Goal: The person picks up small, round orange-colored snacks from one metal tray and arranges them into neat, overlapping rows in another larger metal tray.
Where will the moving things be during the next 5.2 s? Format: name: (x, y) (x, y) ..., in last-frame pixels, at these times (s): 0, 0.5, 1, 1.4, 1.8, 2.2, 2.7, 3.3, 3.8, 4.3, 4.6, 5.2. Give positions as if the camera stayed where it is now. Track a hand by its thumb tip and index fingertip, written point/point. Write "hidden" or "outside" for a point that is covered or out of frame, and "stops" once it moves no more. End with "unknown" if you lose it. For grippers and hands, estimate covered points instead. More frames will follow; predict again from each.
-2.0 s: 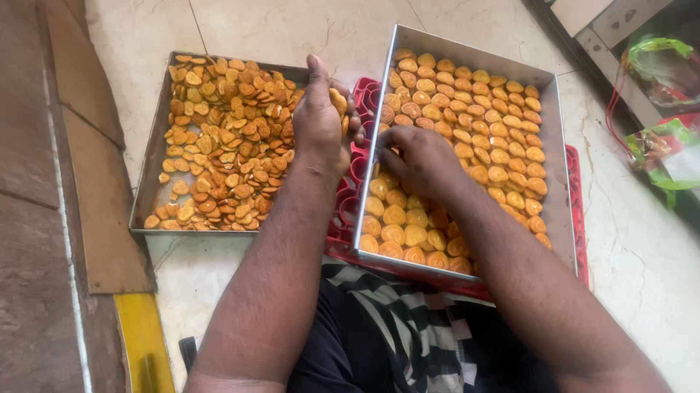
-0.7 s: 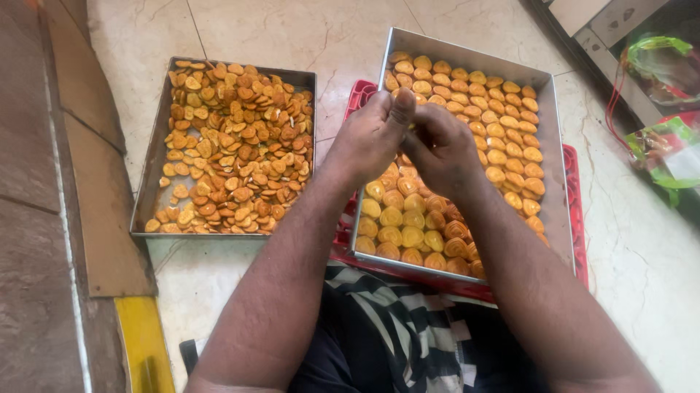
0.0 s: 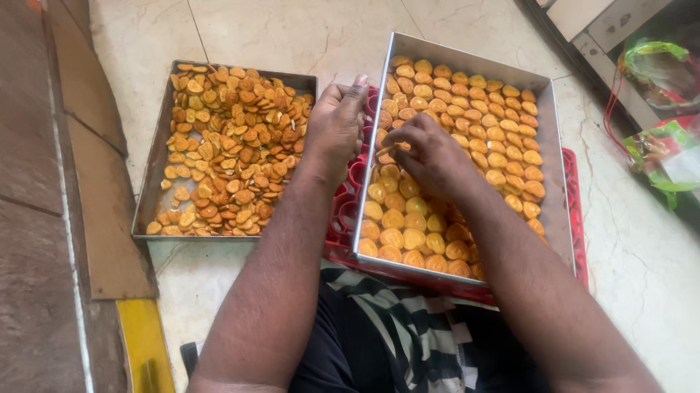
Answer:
handful of round orange snacks: hidden hidden hidden hidden hidden hidden hidden hidden hidden (362, 144) (362, 137) (380, 129)
round orange snack: hidden hidden hidden hidden hidden hidden (401, 139) (408, 139) (401, 170) (391, 178) (390, 178) hidden
left hand: (362, 77)/(365, 98) (365, 80)/(362, 99) (367, 82)/(362, 99) (365, 80)/(363, 98) (345, 72)/(361, 101) (371, 84)/(381, 107) (351, 75)/(366, 107) (362, 77)/(368, 106) (359, 79)/(364, 105) (351, 75)/(360, 100) (333, 74)/(361, 97) (353, 81)/(386, 94)
right hand: (393, 155)/(390, 143) (386, 160)/(383, 147) (382, 164)/(382, 153) (384, 163)/(381, 152) (389, 147)/(394, 120) (386, 156)/(389, 131) (408, 144)/(401, 124) (412, 132)/(417, 126) (403, 169)/(393, 155) (391, 179)/(391, 170) (393, 182)/(392, 171) (397, 150)/(398, 135)

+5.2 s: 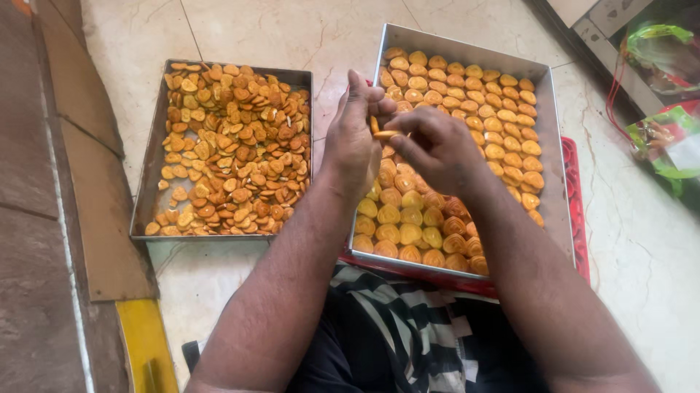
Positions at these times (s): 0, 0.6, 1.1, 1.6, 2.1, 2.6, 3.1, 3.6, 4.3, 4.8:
handful of round orange snacks: (374, 126) (339, 124) (334, 126) hidden hidden hidden hidden hidden hidden hidden
handful of round orange snacks: hidden hidden hidden hidden hidden (239, 187) (214, 167) (270, 102) (400, 141) (379, 125)
round orange snack: (386, 134) (412, 152) (410, 180) (406, 180) (402, 180) (402, 180) (402, 180) hidden hidden hidden
round orange snack: hidden hidden hidden hidden hidden hidden hidden hidden (408, 124) (445, 103)
left hand: (344, 77)/(379, 89) (317, 73)/(336, 87) (314, 69)/(328, 89) (165, 98)/(185, 113) (276, 202)/(244, 176) (249, 190)/(235, 181) (210, 145)/(203, 149) (264, 49)/(257, 61) (386, 86)/(413, 111) (367, 77)/(379, 88)
right hand: (392, 146)/(393, 130) (415, 151)/(418, 148) (421, 176)/(413, 167) (412, 180)/(405, 166) (415, 158)/(420, 142) (425, 142)/(421, 130) (423, 141)/(413, 133) (401, 149)/(398, 134) (408, 131)/(415, 114) (456, 109)/(452, 101)

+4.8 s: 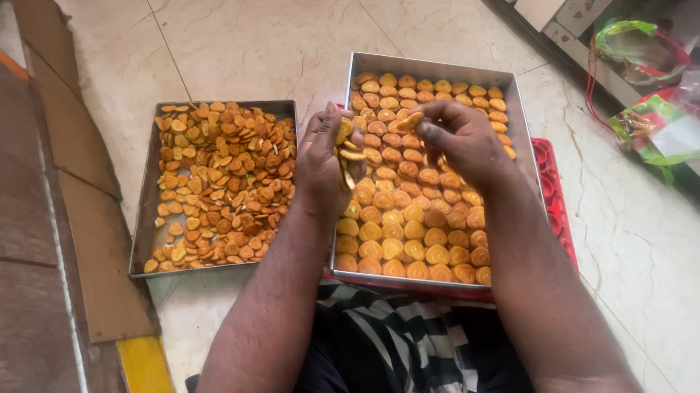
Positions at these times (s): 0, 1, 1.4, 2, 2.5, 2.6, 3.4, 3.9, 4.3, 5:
handful of round orange snacks: (349, 150) (345, 147) (344, 148) (343, 147) (344, 147) (343, 147) (344, 144) (326, 155) (318, 155) (272, 150)
round orange snack: (410, 121) (404, 196) (404, 196) (404, 196) (401, 196) (400, 196) hidden hidden hidden hidden
broken orange snack piece: hidden hidden hidden hidden hidden hidden (353, 171) (257, 112) hidden hidden
left hand: (330, 108)/(345, 115) (325, 106)/(337, 113) (325, 106)/(336, 113) (326, 107)/(335, 113) (326, 106)/(335, 113) (326, 106)/(337, 113) (317, 108)/(330, 117) (301, 115)/(321, 117) (292, 121)/(311, 120) (242, 121)/(265, 125)
right hand: (420, 126)/(417, 118) (405, 204)/(400, 182) (409, 192)/(409, 186) (417, 188)/(416, 180) (406, 198)/(403, 185) (405, 199)/(402, 186) (360, 185)/(362, 177) (282, 100)/(289, 82) (318, 169)/(320, 146) (403, 135)/(388, 145)

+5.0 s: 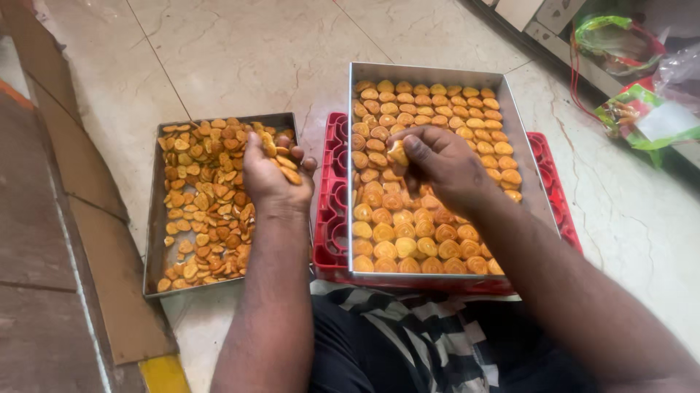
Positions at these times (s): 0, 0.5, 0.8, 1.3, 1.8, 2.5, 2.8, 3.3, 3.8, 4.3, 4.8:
handful of round orange snacks: (281, 159) (330, 153) (331, 154) (332, 154) (366, 164) (367, 158) (368, 158) (376, 158) (429, 198) (416, 201) hidden
round orange snack: (398, 153) (423, 178) (423, 193) (422, 195) hidden hidden hidden hidden hidden hidden hidden
round orange snack: hidden hidden hidden hidden hidden hidden hidden hidden hidden (475, 180) (466, 196)
left hand: (250, 134)/(273, 135) (312, 116)/(320, 127) (317, 117)/(321, 127) (320, 118)/(324, 126) (345, 126)/(353, 138) (359, 134)/(361, 147) (359, 135)/(360, 148) (367, 134)/(368, 147) (458, 190)/(428, 199) (419, 163)/(416, 185) (424, 170)/(418, 185)
right hand: (410, 134)/(394, 145) (428, 177)/(419, 165) (427, 191)/(425, 183) (425, 194)/(418, 184) (389, 203)/(396, 180) (454, 189)/(457, 180) (443, 201)/(453, 196) (442, 203)/(441, 197) (441, 215)/(443, 191) (484, 188)/(486, 175) (465, 194)/(468, 190)

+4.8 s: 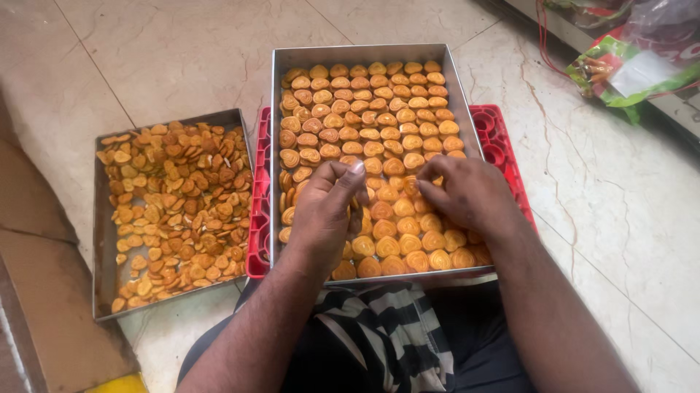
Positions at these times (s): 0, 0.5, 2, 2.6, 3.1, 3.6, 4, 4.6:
round orange snack: hidden hidden (418, 181) (432, 185) (429, 187) (432, 186) hidden hidden
left hand: (356, 167)/(355, 183) (357, 166)/(356, 183) (380, 180)/(380, 191) (382, 180)/(378, 190) (384, 180)/(378, 195) (353, 163)/(376, 178) (371, 186)/(393, 178) (374, 175)/(381, 188)
right hand: (418, 185)/(425, 179) (420, 188)/(427, 185) (421, 198)/(436, 186) (440, 180)/(439, 171) (436, 189)/(432, 184) (447, 176)/(445, 169) (384, 225)/(383, 195) (481, 165)/(482, 146)

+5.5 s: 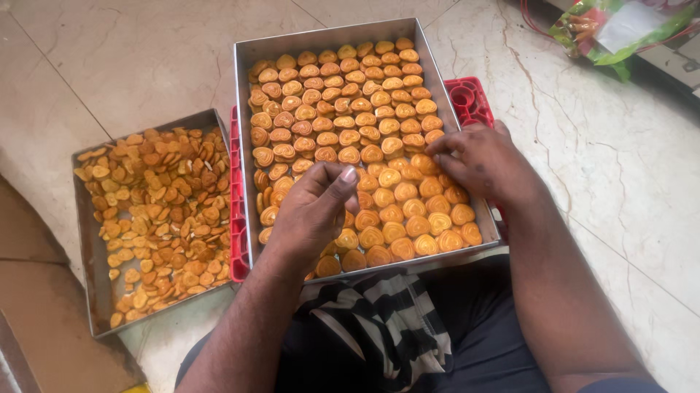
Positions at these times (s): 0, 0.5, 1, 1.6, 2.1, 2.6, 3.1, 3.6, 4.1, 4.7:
handful of round orange snacks: hidden hidden (327, 198) (300, 193) (161, 190) (180, 184) (198, 179) (216, 174) hidden hidden
round orange snack: hidden hidden hidden hidden hidden hidden hidden hidden (221, 172) (267, 156)
left hand: (349, 172)/(356, 181) (343, 166)/(347, 178) (276, 153)/(314, 161) (265, 144)/(300, 152) (112, 144)/(134, 153) (162, 128)/(175, 142) (169, 129)/(182, 141) (181, 130)/(197, 139) (155, 136)/(203, 136) (173, 148)/(252, 107)
right hand: (437, 163)/(433, 154) (436, 166)/(430, 158) (413, 163)/(413, 147) (375, 183)/(379, 165) (355, 236)/(353, 212) (285, 169)/(292, 153) (290, 172)/(289, 162) (294, 184)/(284, 171) (297, 186)/(285, 175) (275, 160)/(273, 144)

